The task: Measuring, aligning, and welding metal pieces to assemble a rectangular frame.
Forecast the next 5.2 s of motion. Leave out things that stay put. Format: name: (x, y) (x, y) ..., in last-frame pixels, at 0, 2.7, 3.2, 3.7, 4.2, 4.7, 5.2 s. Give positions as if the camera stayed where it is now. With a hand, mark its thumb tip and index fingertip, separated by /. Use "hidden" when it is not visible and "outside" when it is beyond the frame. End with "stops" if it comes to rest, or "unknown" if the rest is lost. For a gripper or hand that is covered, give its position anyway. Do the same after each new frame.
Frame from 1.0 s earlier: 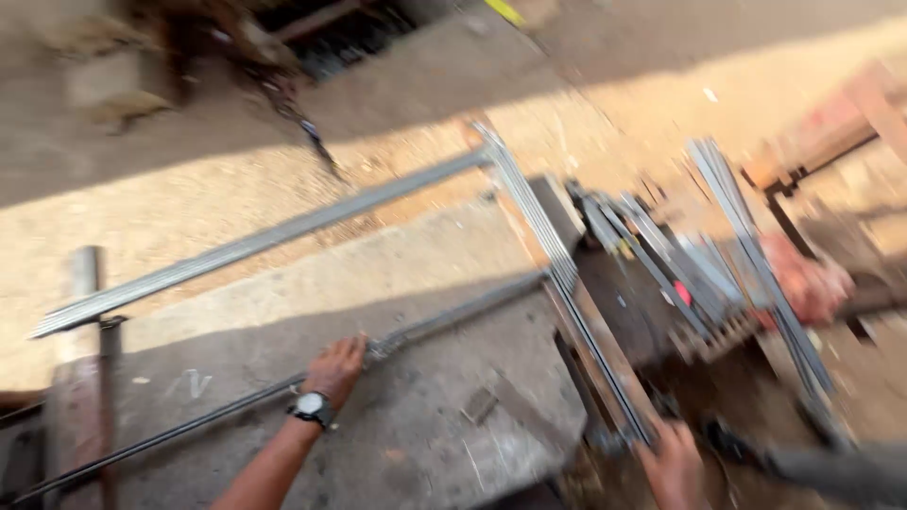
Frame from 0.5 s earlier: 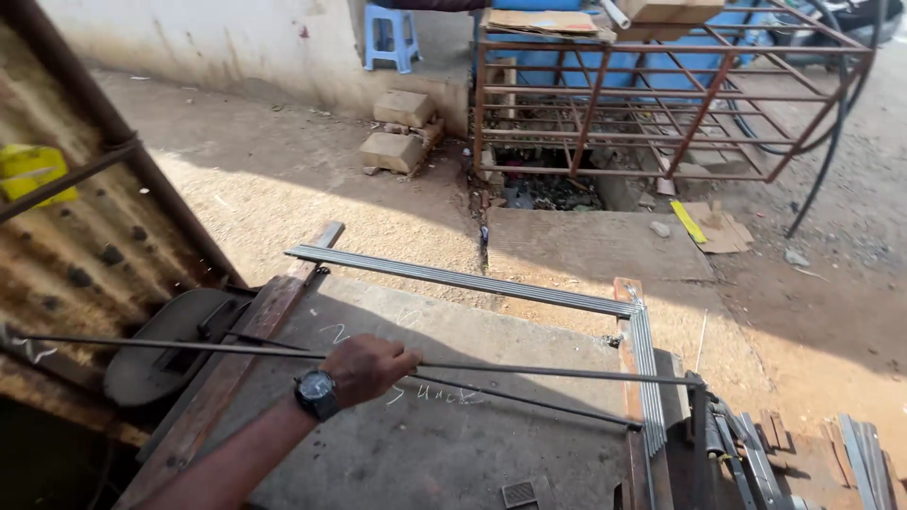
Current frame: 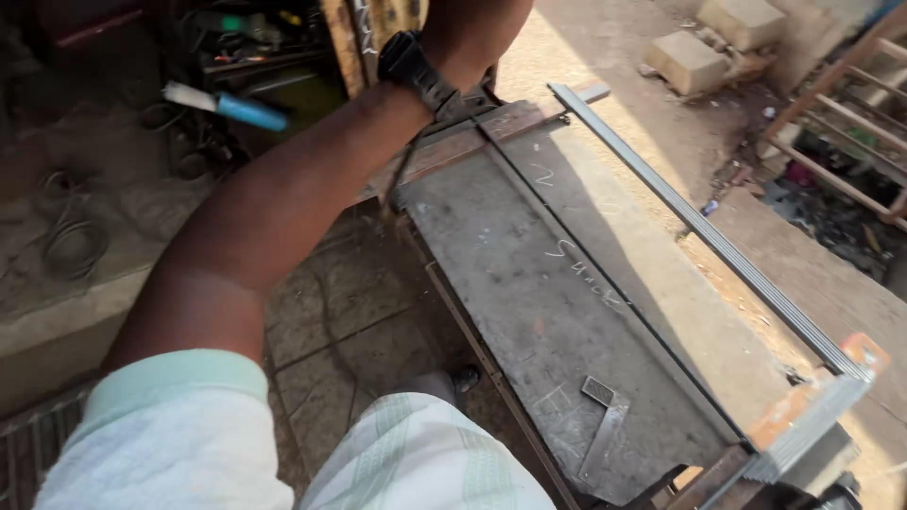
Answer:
U-shaped steel rod frame: (402, 167) (456, 296) (459, 297) (471, 307) (456, 285) (469, 302) (473, 315)
left hand: outside/(526, 4) (435, 245)/(437, 266) (437, 245)/(439, 265) (439, 243)/(441, 260) (428, 239)/(424, 252) stops

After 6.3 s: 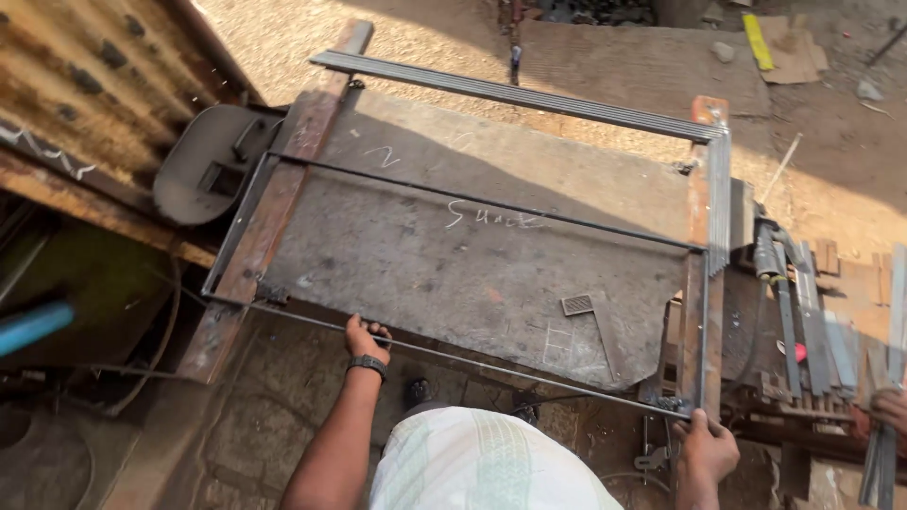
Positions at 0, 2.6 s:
U-shaped steel rod frame: (439, 354) (426, 335)
left hand: (355, 313)/(365, 325) (478, 388)/(472, 385)
right hand: (703, 410)/(701, 415) outside

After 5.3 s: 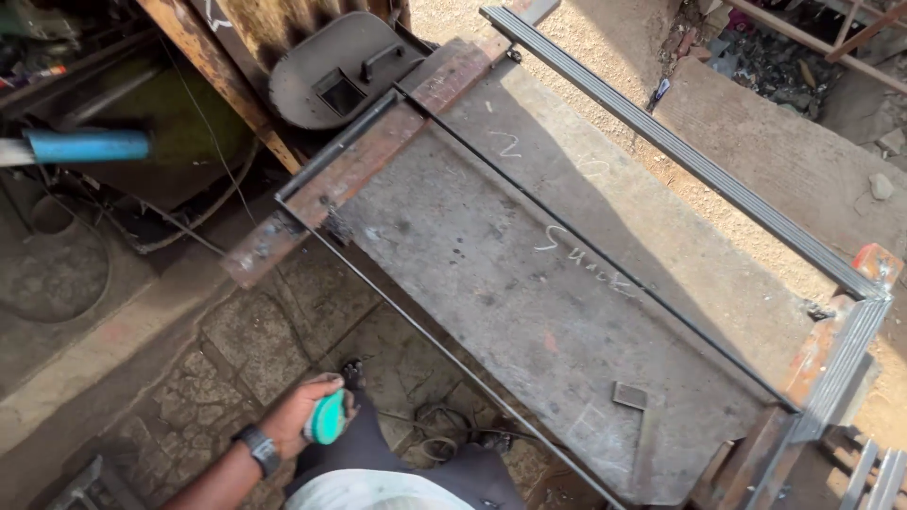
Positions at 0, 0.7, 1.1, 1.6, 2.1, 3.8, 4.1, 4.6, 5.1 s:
green and white tape measure: (327, 417) (250, 369) (198, 427) (229, 486) (238, 432) (366, 390) (380, 387) (390, 364) (400, 337)
welding electrode holder: hidden hidden (504, 240) (499, 250) (478, 245) (504, 262) stops
gray handheld welding shield: (344, 74) (344, 74) (344, 74) (344, 74) (344, 74) (371, 75) (352, 78) (95, 131) hidden
left hand: (338, 384)/(342, 387) (241, 335)/(250, 339) (173, 403)/(189, 401) (195, 468)/(211, 462) (214, 404)/(227, 400) (330, 137)/(334, 135) (317, 140)/(318, 133) (8, 219)/(29, 218) outside

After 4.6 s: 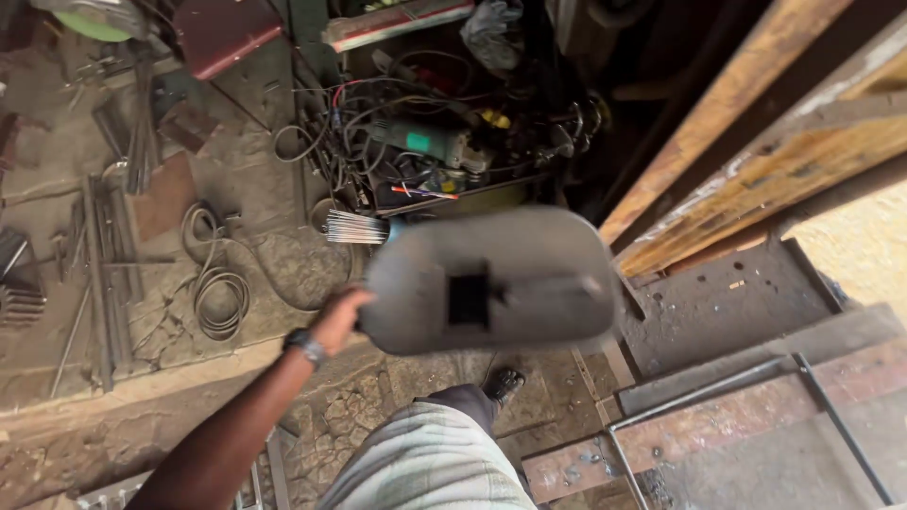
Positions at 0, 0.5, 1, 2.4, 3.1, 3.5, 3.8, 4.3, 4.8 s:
U-shaped steel rod frame: (635, 484) (635, 484) (635, 484) outside outside outside outside outside outside
left hand: (369, 293)/(379, 294) (340, 116)/(356, 120) (671, 433)/(670, 410) (702, 443)/(704, 435) (702, 440)/(704, 432) (705, 441)/(707, 432) (707, 440)/(709, 434) (702, 440)/(703, 430) (704, 438)/(704, 428)

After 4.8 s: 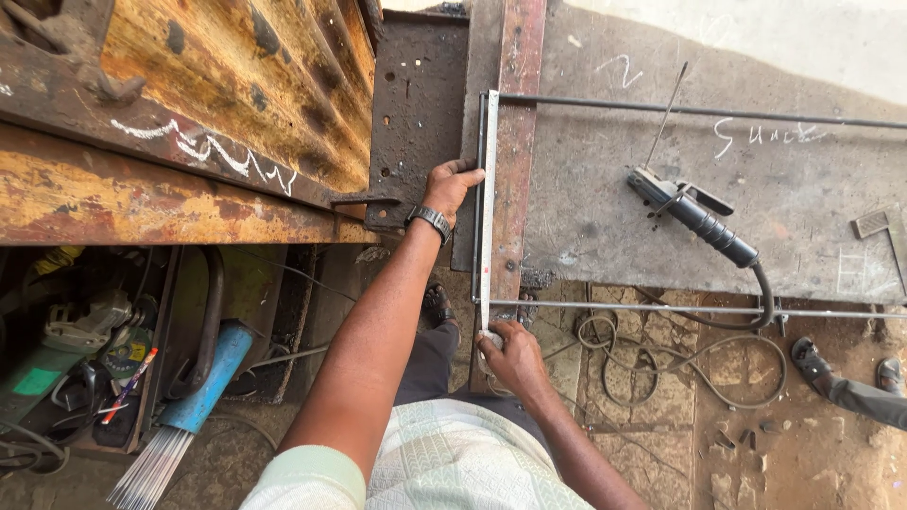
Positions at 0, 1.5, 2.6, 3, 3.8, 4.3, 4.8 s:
green and white tape measure: (489, 343) (567, 239) (576, 243) stops
welding electrode holder: (692, 215) (692, 215) (743, 266) (675, 249) (576, 164) (572, 174) (554, 190)
right hand: (481, 339)/(492, 328) (559, 228)/(583, 214) (732, 290)/(764, 269) (677, 240)/(668, 225) (537, 198)/(580, 166) (537, 218)/(575, 187) (520, 233)/(561, 204)

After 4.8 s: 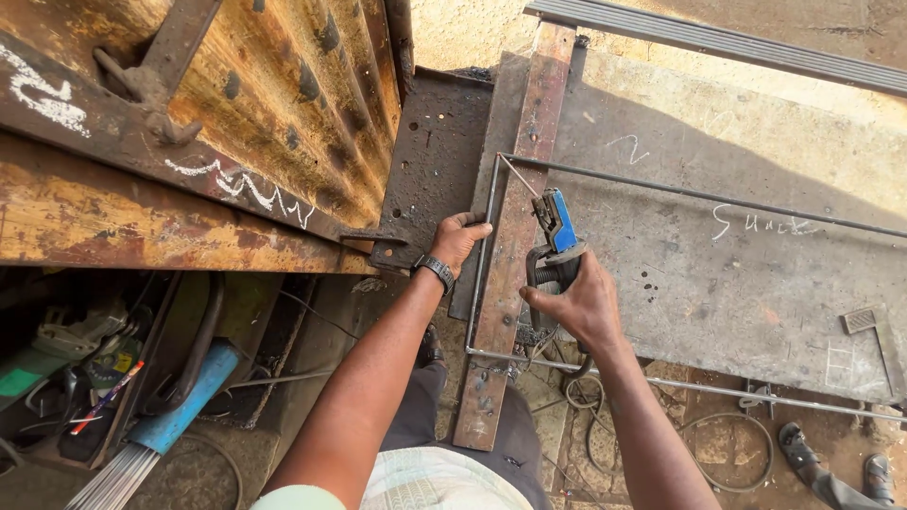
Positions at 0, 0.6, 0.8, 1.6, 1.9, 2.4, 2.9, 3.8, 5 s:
U-shaped steel rod frame: (697, 390) (700, 388) (700, 388) (702, 392) (699, 390) (698, 399) (579, 352) stops
green and white tape measure: (572, 305) (572, 305) (572, 305) (572, 305) (572, 305) (572, 305) (503, 288) (698, 310) outside
welding electrode holder: (560, 256) (557, 256) (557, 256) (558, 257) (575, 259) (667, 400) outside outside hidden
left hand: (489, 227)/(486, 217) (491, 229)/(490, 219) (490, 229)/(488, 219) (492, 229)/(489, 220) (492, 230)/(490, 221) (492, 231)/(490, 223) (513, 322)/(512, 285) (696, 323)/(687, 288) (900, 418)/(890, 416)
right hand: (525, 293)/(564, 268) (523, 293)/(561, 264) (522, 292)/(560, 264) (527, 292)/(563, 264) (536, 293)/(574, 265) (613, 413)/(654, 387) outside outside outside

